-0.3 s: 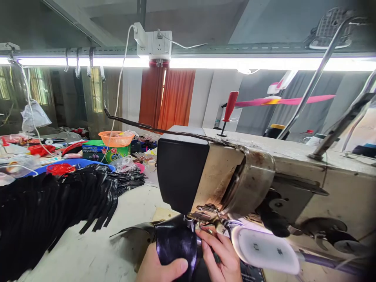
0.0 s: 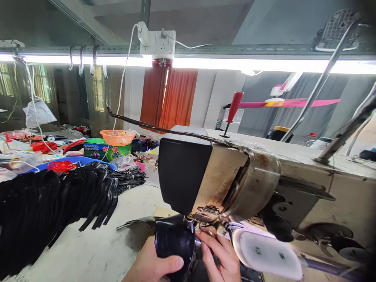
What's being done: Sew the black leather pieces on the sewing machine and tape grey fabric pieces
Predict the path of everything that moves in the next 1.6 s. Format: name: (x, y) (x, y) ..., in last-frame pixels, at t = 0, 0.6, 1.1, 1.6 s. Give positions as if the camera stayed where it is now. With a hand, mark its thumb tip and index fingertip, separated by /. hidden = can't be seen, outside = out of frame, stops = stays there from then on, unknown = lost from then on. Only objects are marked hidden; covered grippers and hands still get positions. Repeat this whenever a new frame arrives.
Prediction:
black leather piece: (175, 241) (175, 231) (174, 226) (171, 223)
left hand: (187, 258)/(185, 241) (188, 241)/(187, 230) (189, 231)/(186, 223) (186, 225)/(184, 226)

